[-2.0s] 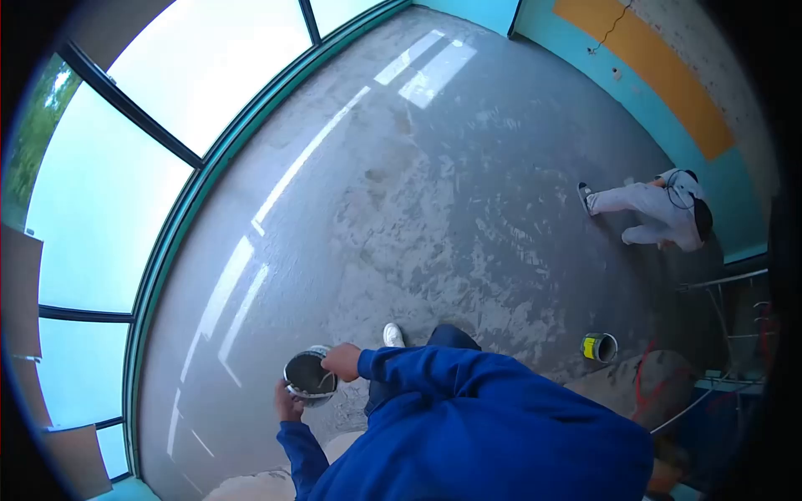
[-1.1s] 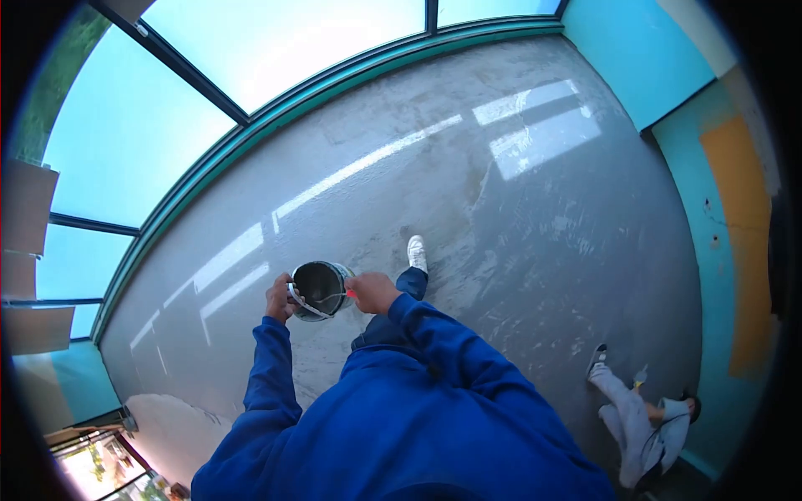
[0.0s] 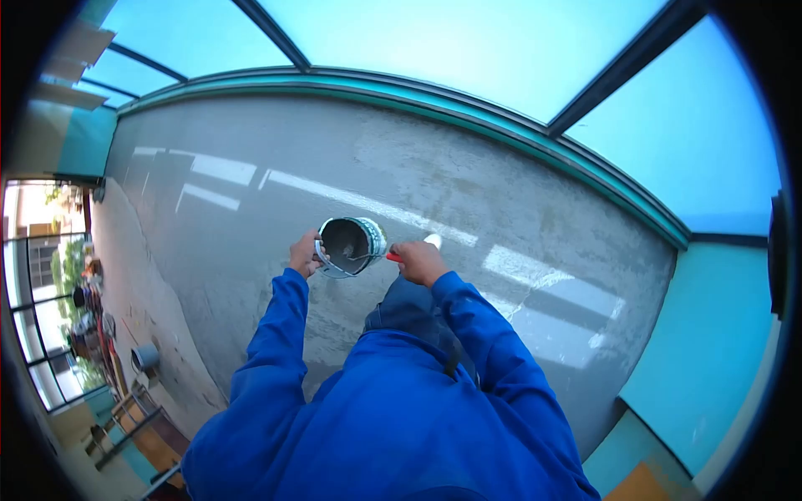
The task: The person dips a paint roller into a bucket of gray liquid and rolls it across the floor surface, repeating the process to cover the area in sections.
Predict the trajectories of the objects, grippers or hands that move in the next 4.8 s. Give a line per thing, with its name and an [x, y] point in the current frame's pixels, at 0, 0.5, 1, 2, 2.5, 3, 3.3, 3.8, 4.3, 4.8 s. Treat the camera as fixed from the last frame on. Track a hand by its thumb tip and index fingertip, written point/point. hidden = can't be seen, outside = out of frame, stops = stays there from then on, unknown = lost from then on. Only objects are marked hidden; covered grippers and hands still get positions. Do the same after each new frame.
green and white paint bucket: [351, 245] [397, 245] [387, 282] [399, 283] stops
paint roller with red handle: [368, 256] [415, 227] [388, 267] [409, 279] [416, 275] [421, 233] [436, 159] [453, 138] [492, 154] [416, 225]
left hand: [317, 233]/[319, 239] [371, 237]/[374, 244] [362, 288]/[367, 291] [396, 317]/[394, 321] [425, 215]/[417, 215] [474, 194]/[471, 188] [476, 217]/[472, 210] [471, 187]/[467, 179] [476, 175]/[470, 171] [485, 216]/[482, 212]
right hand: [404, 262]/[399, 257] [450, 219]/[441, 215] [406, 251]/[404, 251] [418, 263]/[413, 267] [429, 241]/[421, 252] [449, 204]/[442, 204] [462, 156]/[455, 151] [474, 146]/[471, 139] [517, 161]/[513, 154] [435, 199]/[426, 202]

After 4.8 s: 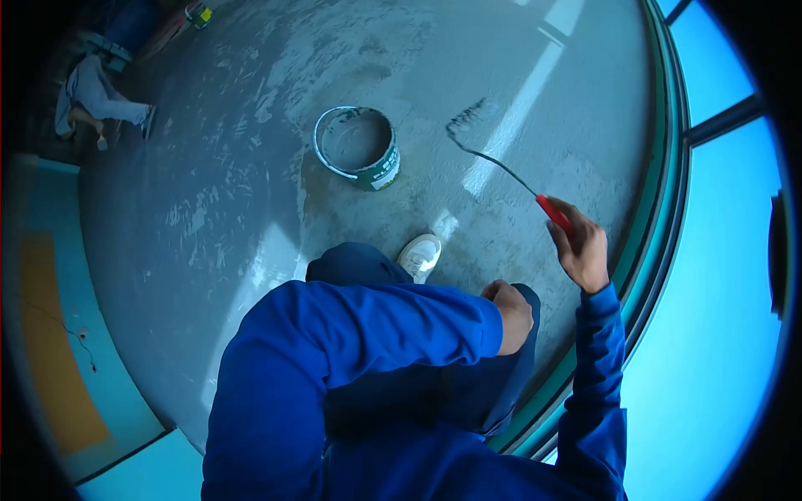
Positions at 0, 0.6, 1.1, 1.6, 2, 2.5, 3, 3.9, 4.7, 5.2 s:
paint roller with red handle: [500, 164] [363, 150] [377, 153] [550, 227] [589, 274] [538, 367] [581, 292] [540, 360] [528, 371] [588, 276]
left hand: [484, 334]/[490, 326] [480, 328]/[484, 315] [470, 323]/[482, 303] [463, 301]/[451, 288] [481, 309]/[471, 295] [591, 346]/[592, 328] [589, 304]/[587, 288] [595, 318]/[595, 304] [592, 315]/[593, 300] [585, 298]/[585, 284]
right hand: [552, 222]/[552, 198] [393, 148]/[385, 141] [444, 180]/[420, 161] [554, 282]/[564, 268] [576, 307]/[585, 302] [513, 406]/[525, 401] [564, 326]/[573, 322] [519, 397]/[531, 391] [511, 409]/[523, 402] [572, 305]/[579, 302]

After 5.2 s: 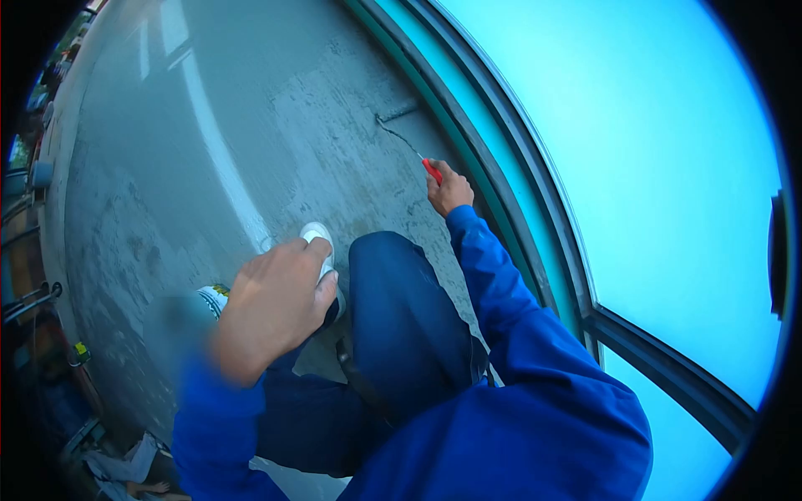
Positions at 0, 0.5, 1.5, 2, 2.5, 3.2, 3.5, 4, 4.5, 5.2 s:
paint roller with red handle: [403, 139] [360, 72] [321, 25] [341, 45] [343, 57] [311, 13] [306, 7] [334, 39] [391, 110] [476, 254]
left hand: [328, 277]/[319, 255] [290, 286]/[284, 262] [260, 267]/[263, 239] [289, 286]/[289, 256] [283, 293]/[283, 258] [253, 257]/[258, 231] [242, 246]/[249, 221] [266, 281]/[267, 253] [336, 306]/[333, 275] [379, 283]/[380, 256]
right hand: [429, 178]/[432, 163] [380, 99]/[384, 89] [336, 37]/[338, 31] [362, 63]/[366, 56] [364, 77]/[368, 70] [322, 23]/[324, 22] [318, 16]/[321, 13] [357, 57]/[362, 50] [421, 145]/[425, 133] [500, 300]/[505, 285]

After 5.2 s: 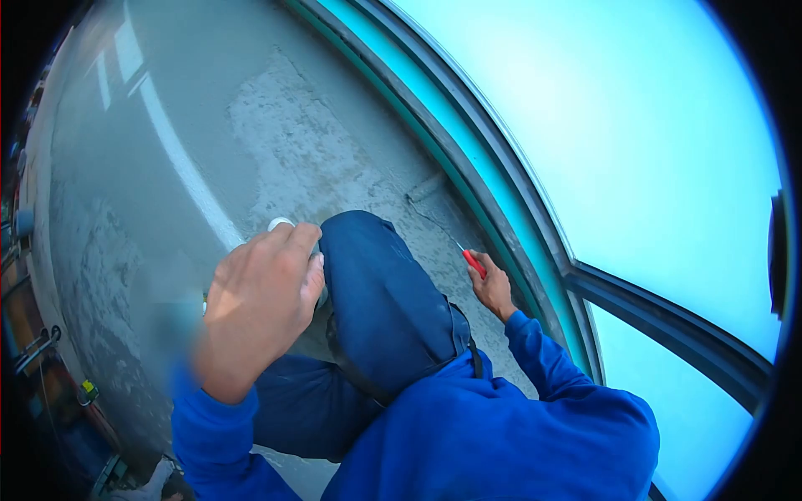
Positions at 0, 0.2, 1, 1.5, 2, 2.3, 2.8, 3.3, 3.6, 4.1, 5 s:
paint roller with red handle: [439, 225] [447, 240] [289, 75] [254, 44] [322, 113] [391, 188] [435, 237] [335, 104] [388, 171] [391, 200] [255, 66]
left hand: [313, 259]/[311, 233] [303, 263]/[301, 238] [238, 286]/[233, 275] [212, 279]/[213, 274] [270, 293]/[263, 291] [282, 273]/[275, 270] [268, 259]/[263, 241] [261, 267]/[253, 253] [259, 264]/[250, 254] [269, 273]/[262, 268] [227, 290]/[228, 287]
right hand: [470, 268]/[473, 252] [482, 286]/[484, 269] [317, 88]/[320, 77] [270, 42]/[275, 37] [359, 136]/[361, 123] [430, 222]/[431, 207] [472, 278]/[473, 261] [367, 124]/[371, 112] [427, 206]/[428, 189] [431, 239]/[431, 224] [278, 71]/[281, 62]

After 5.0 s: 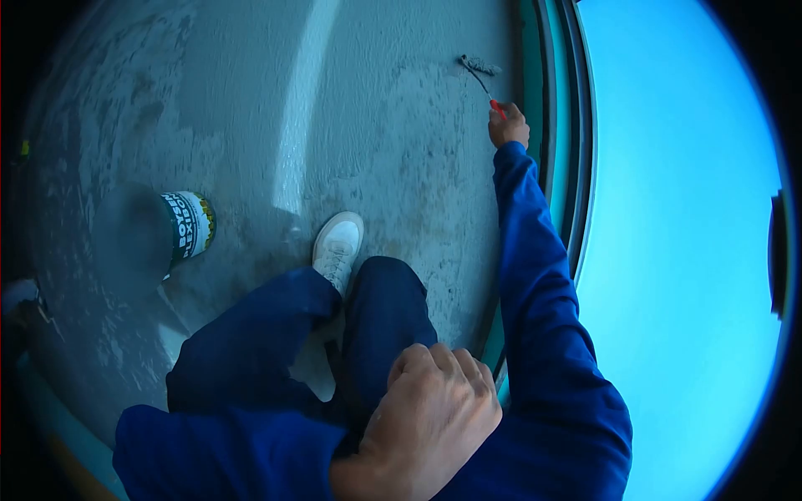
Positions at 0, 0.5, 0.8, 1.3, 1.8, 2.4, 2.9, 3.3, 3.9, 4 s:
paint roller with red handle: [480, 81] [479, 70] [479, 152] [468, 307] [473, 335] [472, 324] [466, 372] [458, 356] [470, 344] [470, 344]
left hand: [445, 395]/[441, 388] [438, 404]/[437, 398] [438, 408]/[442, 399] [476, 384]/[472, 376] [488, 381]/[492, 363] [482, 379]/[483, 357] [492, 364]/[494, 338] [492, 363]/[499, 337] [493, 349]/[495, 326] [496, 346]/[499, 323]
right hand: [493, 111]/[499, 105] [491, 98]/[497, 93] [486, 196]/[495, 187] [469, 353]/[477, 343] [471, 380]/[480, 369] [471, 370]/[480, 360] [465, 415]/[475, 404] [460, 399]/[467, 390] [471, 385]/[478, 376] [469, 385]/[477, 376]

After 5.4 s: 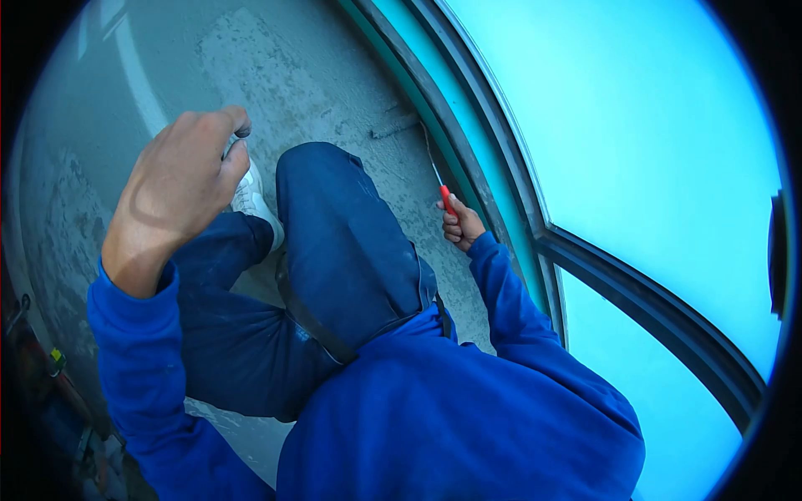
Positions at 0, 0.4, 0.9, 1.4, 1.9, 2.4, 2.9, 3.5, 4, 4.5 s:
paint roller with red handle: [427, 148] [460, 207] [385, 140] [423, 175] [403, 145] [444, 218] [411, 159] [402, 148] [449, 234] [397, 154]
left hand: [237, 142]/[236, 123] [243, 145]/[243, 124] [243, 147]/[242, 129] [244, 143]/[243, 125] [255, 149]/[254, 127] [269, 137]/[268, 118] [260, 139]/[258, 121] [256, 142]/[254, 124] [257, 138]/[259, 121] [246, 146]/[243, 132]
right hand: [453, 195]/[440, 208] [480, 255]/[470, 265] [430, 183]/[430, 164] [461, 214]/[460, 193] [443, 188]/[444, 169] [478, 260]/[480, 242] [449, 204]/[451, 185] [440, 193]/[441, 175] [482, 280]/[485, 261] [433, 203]/[434, 182]

